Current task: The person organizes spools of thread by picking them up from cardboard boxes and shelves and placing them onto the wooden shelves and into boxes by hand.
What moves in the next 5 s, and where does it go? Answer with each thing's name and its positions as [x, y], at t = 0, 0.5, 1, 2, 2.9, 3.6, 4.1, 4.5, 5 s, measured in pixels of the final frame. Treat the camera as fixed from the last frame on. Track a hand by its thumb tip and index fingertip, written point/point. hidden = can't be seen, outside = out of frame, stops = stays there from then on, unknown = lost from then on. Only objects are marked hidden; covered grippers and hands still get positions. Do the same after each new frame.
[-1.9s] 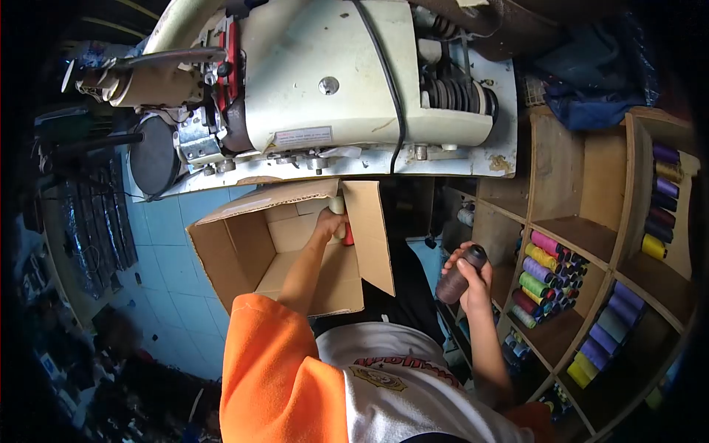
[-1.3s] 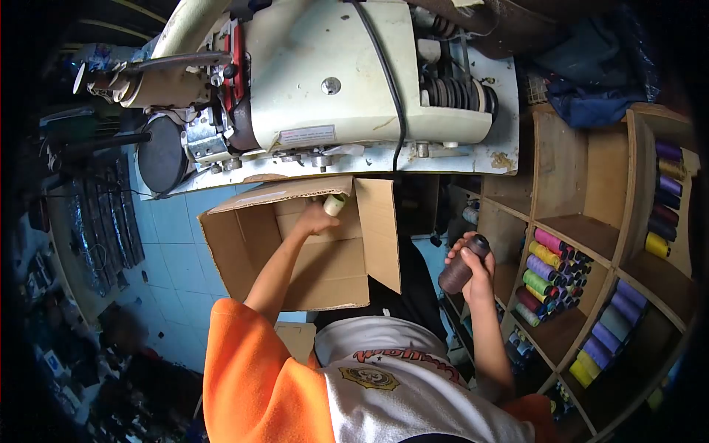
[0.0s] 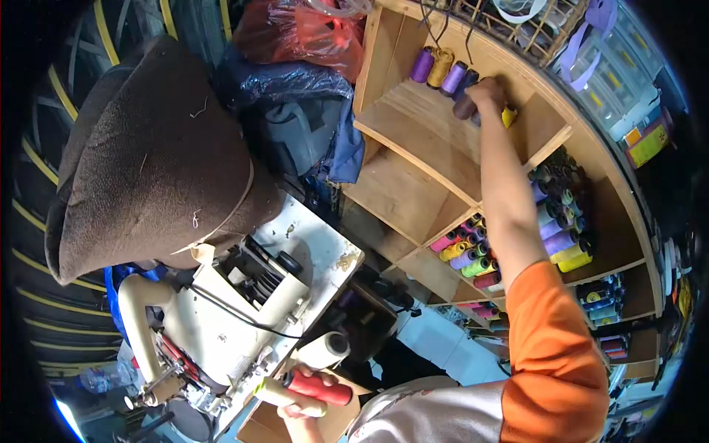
cream thread spool with black core: [321, 351] [311, 333] [350, 254] [454, 90] stops
red thread spool: [319, 388] [306, 370] [342, 308] [330, 325] [363, 272] [444, 78] stops
cream thread spool with green core: [290, 399] [278, 379] [310, 316] [305, 337] [338, 279] [337, 311] [320, 324] [319, 322] [328, 265]
left hand: [300, 410]/[310, 372] [292, 375]/[304, 338] [316, 327]/[331, 276] [319, 345]/[315, 288] [363, 288]/[342, 239] [358, 308]/[346, 294] [338, 315]/[326, 304] [339, 314]/[326, 303] [347, 256]/[339, 251]
right hand: [465, 89]/[479, 87] [468, 89]/[482, 81] [369, 258]/[352, 226] [456, 79]/[464, 71] [366, 280]/[349, 243] [444, 70]/[459, 61] [449, 75]/[456, 63] [449, 73]/[454, 61] [367, 221]/[358, 206]

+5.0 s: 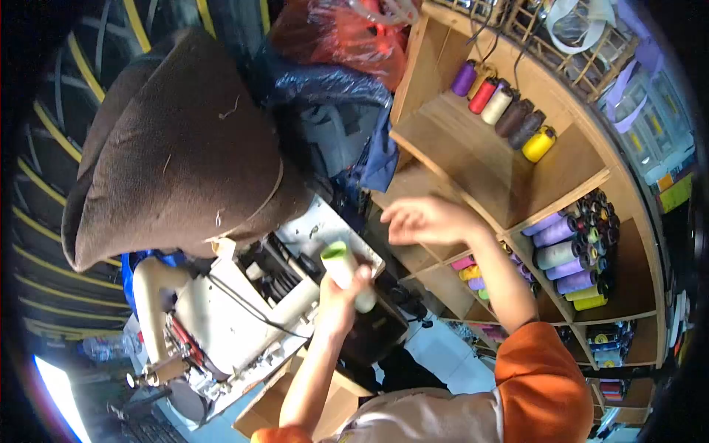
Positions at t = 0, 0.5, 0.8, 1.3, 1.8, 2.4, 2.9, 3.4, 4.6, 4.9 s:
small open cardboard box: [288, 403] [288, 403] [288, 403] [288, 403] [300, 421] outside outside [300, 436] [309, 434] [309, 434]
cream thread spool with green core: [348, 276] [447, 139] [472, 82] [467, 89] [468, 90] [468, 92] [468, 92] [468, 92] hidden hidden
lavender thread spool: hidden hidden hidden hidden hidden [359, 302] [359, 302] [359, 302] [365, 320] [372, 352]
left hand: [368, 274]/[361, 265] [363, 295]/[357, 257] [354, 352]/[348, 337] [326, 377]/[300, 372] [353, 377]/[324, 374] outside outside [323, 427]/[323, 429] [379, 345]/[373, 345] [368, 346]/[364, 347]
right hand: [392, 242]/[385, 223] [472, 133]/[479, 113] [471, 66]/[481, 61] [472, 73]/[482, 68] [457, 87]/[462, 79] [419, 263]/[415, 253] [422, 338]/[420, 333] [412, 345]/[409, 342] [369, 327]/[372, 321] [361, 302]/[359, 296]

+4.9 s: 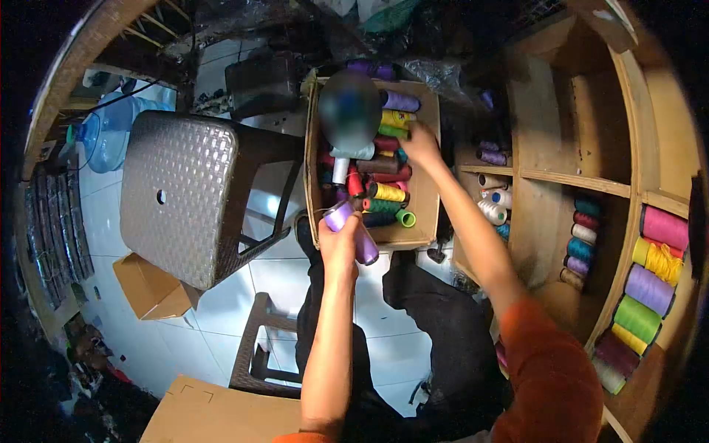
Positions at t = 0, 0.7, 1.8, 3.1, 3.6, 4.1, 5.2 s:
lavender thread spool: [351, 231] [322, 223] outside outside outside outside [589, 416]
yellow thread spool with label: [397, 119] [348, 207] outside outside [536, 439] stops
left hand: [356, 214]/[346, 210] [338, 210]/[306, 201] outside/[526, 437] outside outside outside outside
right hand: [401, 135]/[406, 124] [350, 202]/[345, 189] outside outside outside outside [587, 420]/[591, 416]

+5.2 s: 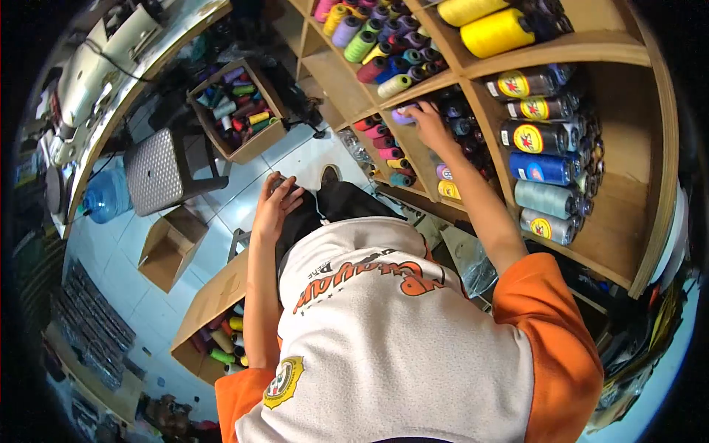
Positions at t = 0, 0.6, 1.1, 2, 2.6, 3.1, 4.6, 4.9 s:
lavender thread spool: [407, 114] [402, 113] [397, 113] hidden hidden hidden [275, 202] hidden
mustard gold thread spool: hidden hidden hidden [243, 368] [238, 369] [241, 370] [211, 273] [297, 177]
left hand: [283, 184]/[280, 174] [255, 185]/[258, 176] [231, 189]/[236, 182] [243, 344]/[246, 351] [238, 338]/[238, 369] [229, 344]/[232, 362] [267, 320]/[267, 324] [262, 304]/[266, 309]
right hand: [416, 120]/[405, 112] [408, 112]/[418, 102] [404, 113]/[426, 101] [247, 141]/[249, 137] [257, 172]/[252, 164] [244, 166]/[236, 158] [210, 275]/[215, 258] [295, 163]/[306, 156]

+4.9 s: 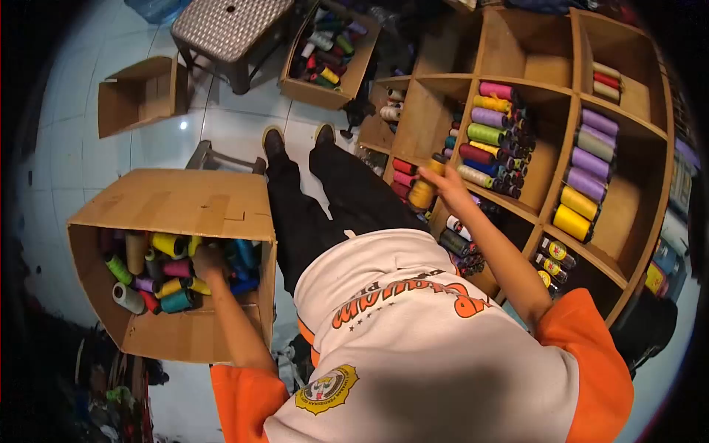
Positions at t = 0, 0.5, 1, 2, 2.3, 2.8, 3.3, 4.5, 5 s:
mustard gold thread spool: [427, 185] [425, 158] [449, 110] [455, 98] [455, 98] hidden hidden hidden hidden
yellow thread spool: [195, 246] [194, 279] [378, 117] [377, 110] [380, 106] [456, 105] [451, 93] hidden hidden
silvery white thread spool: hidden [220, 310] [362, 145] [357, 136] [358, 134] [358, 131] [361, 130] [439, 90] [439, 90]
bright green thread spool: hidden hidden [337, 92] [337, 92] [337, 92] [337, 92] [337, 92] [338, 91] [325, 104]
left hand: [213, 242]/[209, 250] [170, 290]/[149, 258] [370, 117]/[368, 116] [369, 120]/[366, 116] [370, 122]/[368, 114] [371, 122]/[366, 112] [370, 113]/[368, 110] [348, 105]/[352, 106] [326, 88]/[332, 91]
right hand: [421, 170]/[422, 170] [425, 155]/[436, 152] [458, 113]/[462, 123] [457, 108]/[467, 115] [370, 125]/[373, 116] [455, 106]/[464, 111] [421, 107]/[418, 109] [346, 79]/[350, 74] [339, 93]/[339, 90]

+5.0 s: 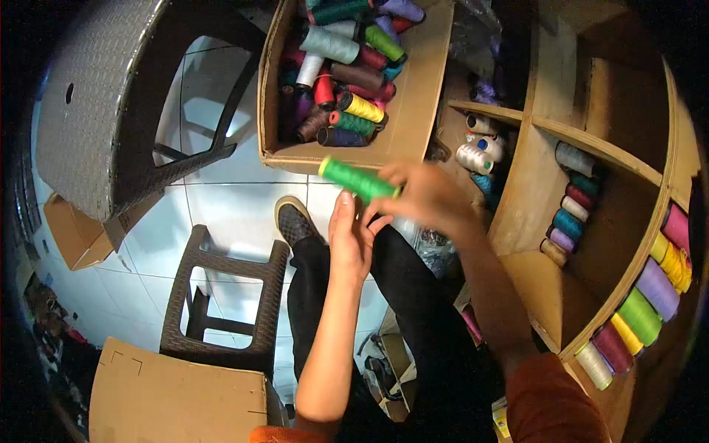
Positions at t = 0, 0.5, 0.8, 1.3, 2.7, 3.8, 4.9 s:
bright green thread spool: [359, 181] [340, 211] [317, 225] [331, 228] [367, 244] [601, 404] hidden
navy blue thread spool: [343, 137] [331, 129] [323, 189] [348, 210] [393, 230] hidden hidden
slim yellow thread spool: [362, 107] [362, 107] [362, 107] [352, 104] [586, 172] hidden hidden
left hand: [346, 194]/[363, 186] [342, 204]/[343, 198] [294, 216]/[311, 196] [327, 217]/[339, 206] [382, 259]/[401, 234] unknown
right hand: [379, 205]/[381, 183] [336, 139]/[337, 132] [347, 215]/[360, 213] [354, 120]/[362, 103] [399, 252]/[396, 229] unknown

